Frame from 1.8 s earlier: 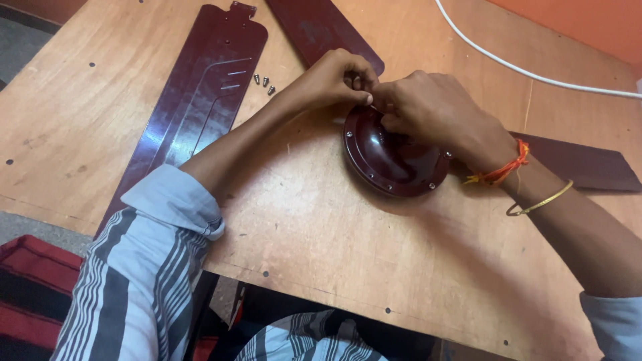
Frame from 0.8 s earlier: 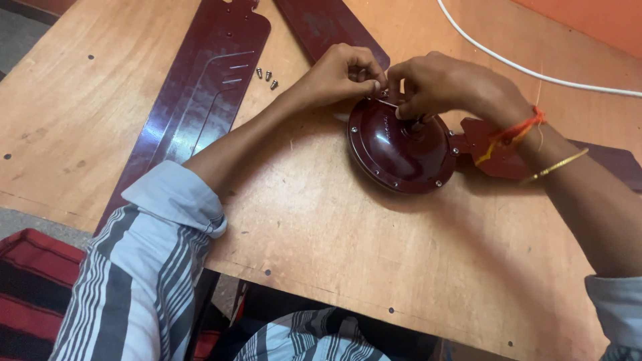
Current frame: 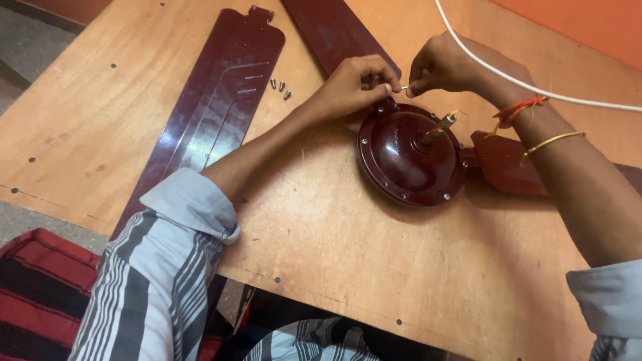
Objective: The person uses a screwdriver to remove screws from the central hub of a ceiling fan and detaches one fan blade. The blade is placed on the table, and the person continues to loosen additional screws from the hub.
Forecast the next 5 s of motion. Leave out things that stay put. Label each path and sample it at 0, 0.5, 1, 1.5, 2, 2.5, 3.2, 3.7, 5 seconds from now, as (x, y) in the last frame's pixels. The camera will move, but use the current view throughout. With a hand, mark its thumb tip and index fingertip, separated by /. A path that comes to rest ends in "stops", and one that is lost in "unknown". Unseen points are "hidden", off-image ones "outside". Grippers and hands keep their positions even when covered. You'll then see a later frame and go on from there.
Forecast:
small green-handled screwdriver: (411, 86) (415, 57) (412, 66) (414, 61) (409, 73) (408, 68) (408, 70) hidden (402, 61)
right hand: (413, 95)/(420, 83) (412, 55)/(417, 47) (411, 62)/(418, 56) (408, 68)/(414, 60) (409, 69)/(409, 62) (406, 60)/(415, 55) (406, 67)/(398, 56) (395, 63)/(415, 67) (407, 57)/(396, 38)

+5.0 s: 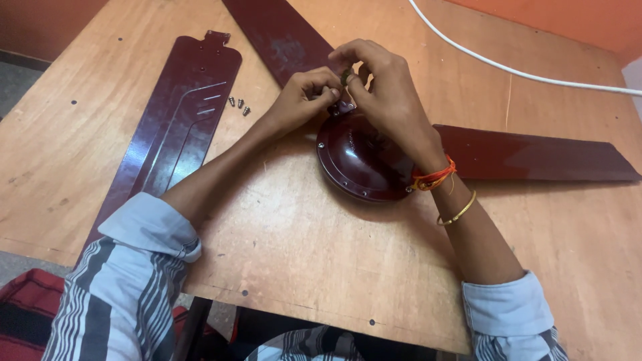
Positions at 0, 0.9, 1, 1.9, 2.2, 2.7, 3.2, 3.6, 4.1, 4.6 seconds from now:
right hand: (351, 74)/(337, 56) (349, 73)/(349, 65) (352, 74)/(347, 62) (359, 74)/(337, 59) (350, 75)/(346, 57) (352, 83)/(339, 58) (365, 77)/(341, 62) (347, 75)/(350, 62) (350, 77)/(340, 58) (349, 72)/(346, 59)

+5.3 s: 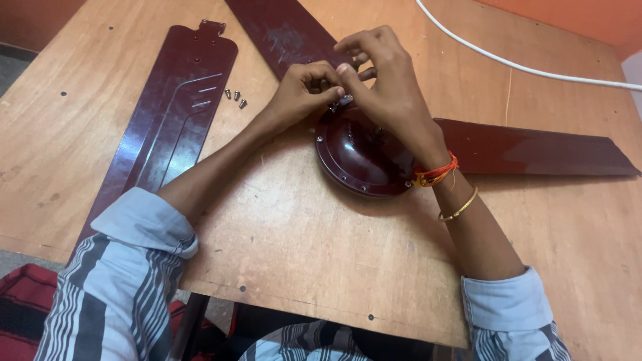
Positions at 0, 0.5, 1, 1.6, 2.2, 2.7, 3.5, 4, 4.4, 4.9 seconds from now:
small metal screw: hidden hidden hidden hidden hidden hidden (337, 106) (286, 102) (246, 99) hidden
left hand: (343, 91)/(341, 90) (344, 91)/(343, 89) (343, 86)/(343, 89) (344, 87)/(341, 88) (344, 88)/(345, 90) (342, 87)/(343, 86) (333, 111)/(342, 107) (334, 97)/(330, 85) (240, 100)/(242, 93) (313, 100)/(291, 82)
right hand: (346, 63)/(340, 45) (352, 60)/(342, 48) (350, 63)/(340, 43) (366, 65)/(341, 43) (365, 71)/(343, 41) (362, 65)/(344, 37) (361, 58)/(347, 53) (361, 54)/(349, 40) (362, 59)/(351, 45) (353, 63)/(356, 52)

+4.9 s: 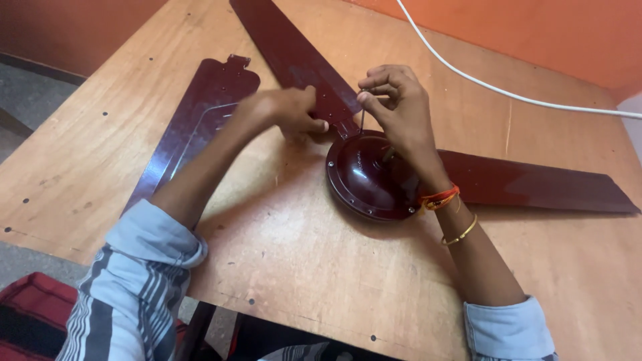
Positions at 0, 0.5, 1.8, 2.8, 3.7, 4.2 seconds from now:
small green-handled screwdriver: (363, 110) (363, 112) hidden (387, 191) (421, 171) (413, 173)
maroon fan blade: (292, 58) (293, 55) (58, 178) stops
round maroon fan hub with blade: (373, 175) (373, 175) (373, 175) (376, 159) (348, 147) (340, 158)
left hand: (323, 127)/(303, 109) (305, 98)/(298, 82) (150, 269)/(162, 208) (339, 128)/(326, 110) (311, 104)/(319, 91) (370, 122)/(376, 121)
right hand: (361, 95)/(364, 85) (359, 100)/(361, 88) (393, 147)/(395, 138) (378, 194)/(387, 170) (412, 172)/(409, 162) (403, 167)/(403, 166)

